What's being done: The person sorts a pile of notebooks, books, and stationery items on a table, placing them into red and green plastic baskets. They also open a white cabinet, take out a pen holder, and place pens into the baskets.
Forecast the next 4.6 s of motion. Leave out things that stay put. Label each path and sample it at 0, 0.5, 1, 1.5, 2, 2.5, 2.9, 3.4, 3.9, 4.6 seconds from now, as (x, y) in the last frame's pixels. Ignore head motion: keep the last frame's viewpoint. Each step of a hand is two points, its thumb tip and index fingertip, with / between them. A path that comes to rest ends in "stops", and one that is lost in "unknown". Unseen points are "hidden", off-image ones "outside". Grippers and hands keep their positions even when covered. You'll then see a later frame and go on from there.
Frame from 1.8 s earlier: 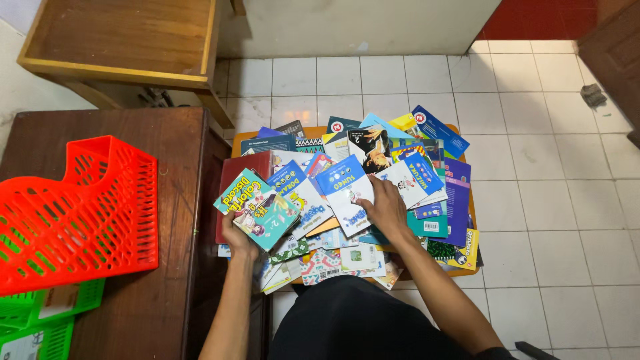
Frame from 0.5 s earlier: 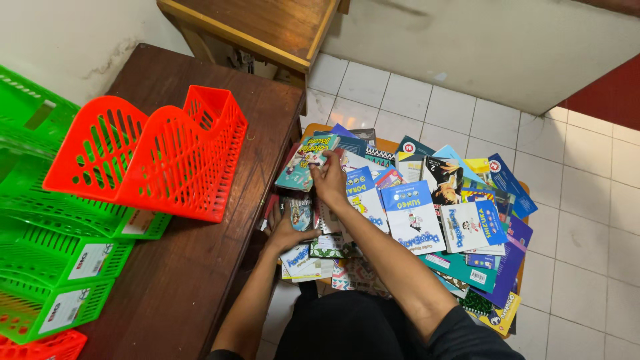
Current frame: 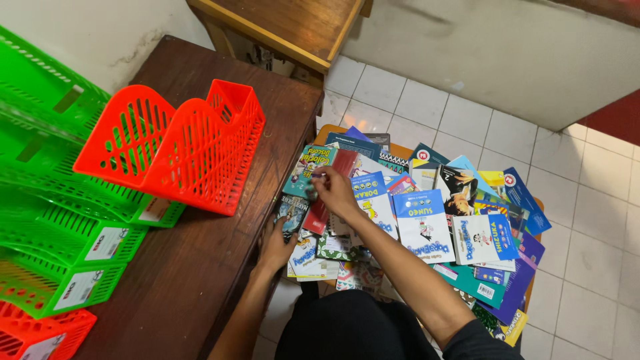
teal Colorful Discord comic book: (310, 171) (301, 186) (301, 186) hidden hidden hidden hidden hidden hidden hidden
red plastic file holder: (180, 150) (184, 149) (181, 147) (339, 178) (339, 170) (352, 165) stops
green plastic file holder: (55, 278) (55, 278) (55, 278) (55, 278) (55, 278) (55, 278) (55, 278) (55, 278) outside outside
green plastic file holder: (65, 232) (65, 232) (65, 232) (65, 232) (65, 232) (65, 232) (65, 232) (65, 232) (40, 188) (147, 227)
left hand: (295, 237)/(285, 217) (236, 222)/(166, 214) (222, 189)/(134, 198) (320, 211)/(327, 204) (341, 221)/(330, 187) (287, 208)/(277, 192) (183, 199)/(141, 179) (137, 255)/(88, 244) (109, 287)/(81, 277) outside
right hand: (312, 181)/(315, 171) (206, 197)/(207, 122) (236, 157)/(242, 112) (413, 192)/(392, 172) (394, 176)/(393, 167) (409, 216)/(404, 210) (359, 242)/(354, 236) (168, 239)/(153, 226) (123, 258)/(98, 242) (263, 316)/(250, 317)

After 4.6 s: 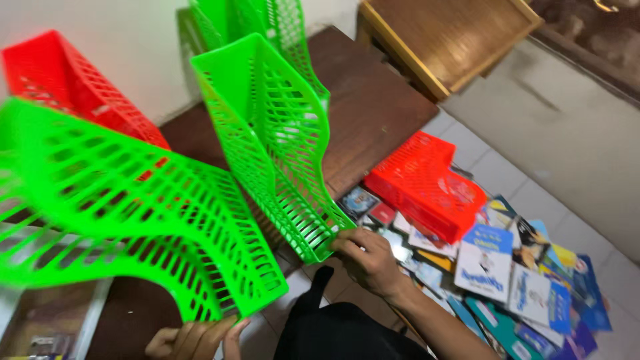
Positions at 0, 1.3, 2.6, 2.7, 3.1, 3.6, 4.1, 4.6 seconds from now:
green plastic file holder: (150, 215) (453, 216) (402, 187) (402, 188) (384, 184) (380, 179) (377, 165) (377, 165)
green plastic file holder: (275, 150) (543, 259) (515, 265) stops
left hand: (233, 315)/(225, 318) (380, 276)/(387, 263) (347, 180)/(359, 181) (348, 182)/(360, 184) (337, 187)/(353, 186) (327, 203)/(340, 199) (383, 322)/(381, 309) outside/(372, 356)
right hand: (340, 256)/(336, 248) (541, 320)/(542, 308) (508, 313)/(503, 297) (508, 316)/(502, 299) (513, 317)/(495, 301) (521, 319)/(494, 299) (471, 353)/(463, 354) outside/(391, 357)

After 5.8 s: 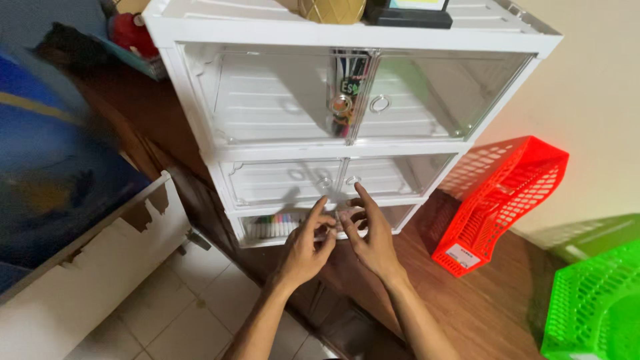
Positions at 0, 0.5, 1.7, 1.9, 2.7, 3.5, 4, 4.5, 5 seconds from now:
clear cabinet door with ring handle: (272, 95) (272, 95) (272, 95) (273, 92) (149, 180) stops
clear cabinet door with ring handle: (435, 97) (435, 97) (435, 97) (435, 94) (536, 174) (536, 174) (536, 174) (536, 174) hidden
clear printed plastic pen cup: (345, 102) (345, 102) (345, 102) (345, 102) (345, 102) (387, 97) (411, 156) outside outside
bunch of pink and black pens: hidden hidden hidden hidden (376, 58) (435, 73) (481, 140) outside outside
left hand: (335, 235)/(323, 198) (338, 204)/(325, 177) (354, 146)/(340, 104) (355, 143)/(337, 94) (272, 310)/(244, 309) (305, 304)/(295, 284) (309, 313)/(301, 283) outside outside
right hand: (343, 221)/(357, 187) (341, 203)/(346, 173) (364, 134)/(378, 103) (361, 129)/(376, 103) (446, 194)/(479, 183) (378, 92)/(378, 89) (401, 158)/(410, 158) outside/(382, 346) outside

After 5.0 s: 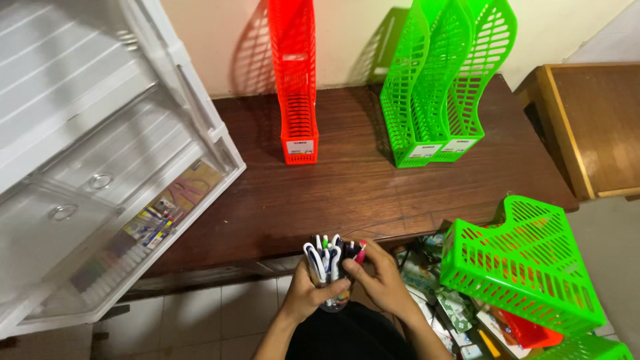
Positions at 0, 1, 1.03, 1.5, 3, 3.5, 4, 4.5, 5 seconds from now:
clear printed plastic pen cup: (331, 283) (327, 231) (324, 230) (300, 218) (351, 224) (355, 229) (362, 230) (373, 214) (375, 209)
bunch of pink and black pens: (356, 254) (355, 136) (351, 127) (308, 92) (293, 121) stops
bunch of white, blue and dark pens: hidden hidden hidden hidden (364, 203) (374, 208) (402, 201) (460, 155) (479, 97)
left hand: (344, 285)/(337, 260) (338, 239)/(330, 213) (336, 239)/(329, 213) (314, 223)/(306, 198) (362, 233)/(356, 200) (368, 237)/(363, 203) (374, 243)/(368, 204) (382, 230)/(379, 196) (382, 223)/(379, 193)
right hand: (343, 267)/(343, 247) (381, 97)/(368, 105) (374, 88)/(363, 98) (306, 65)/(313, 62) (359, 206)/(360, 191) (386, 197)/(379, 194) (416, 188)/(410, 179) (501, 139)/(488, 127) (501, 80)/(498, 77)

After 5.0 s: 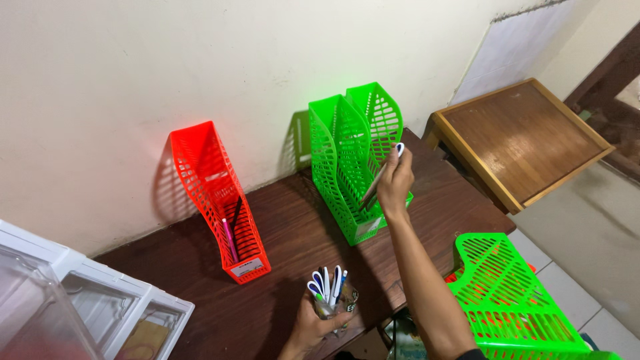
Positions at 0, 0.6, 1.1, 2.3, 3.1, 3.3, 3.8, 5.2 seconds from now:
clear printed plastic pen cup: (334, 308) (332, 315) (330, 313) (333, 331) (333, 298) (355, 250) (358, 211) (224, 224)
bunch of white, blue and dark pens: (381, 180) (346, 202) stops
bunch of white and blue pens: (337, 284) (337, 289) (334, 290) (406, 167) hidden hidden hidden hidden
bunch of white, green and black pens: (318, 288) (317, 293) (312, 295) (327, 305) (336, 262) (362, 221) hidden (323, 204)
left hand: (348, 317)/(335, 282) (348, 320)/(337, 291) (344, 323)/(323, 285) (348, 335)/(336, 304) (350, 283)/(337, 260) (366, 229)/(361, 219) (342, 180)/(376, 197) (246, 327)/(244, 316)
right hand: (395, 152)/(393, 147) (366, 162)/(375, 149) (354, 257)/(352, 241) (408, 144)/(404, 145) (399, 171)/(400, 164) (400, 187)/(399, 181) (395, 197)/(392, 190) (220, 259)/(227, 232)

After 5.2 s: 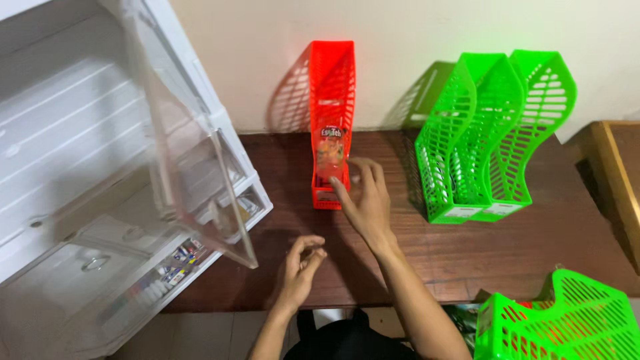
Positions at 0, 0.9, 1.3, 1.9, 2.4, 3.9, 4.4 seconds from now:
clear cabinet door with ring handle: hidden (134, 283) (134, 283) (145, 272) (146, 273) (130, 351) (130, 351)
clear cabinet door with ring handle: hidden (215, 215) (215, 215) (214, 218) (198, 244) (159, 294) (159, 294)
left hand: (321, 252)/(322, 242) (248, 288)/(222, 274) (209, 262)/(175, 247) (212, 257)/(178, 252) (213, 262)/(180, 251) (192, 265)/(182, 258) (197, 252)/(187, 244)
right hand: (333, 183)/(350, 162) (255, 282)/(245, 268) (201, 258)/(187, 239) (213, 253)/(196, 231) (236, 296)/(235, 277) (198, 275)/(202, 250) (204, 235)/(209, 224)

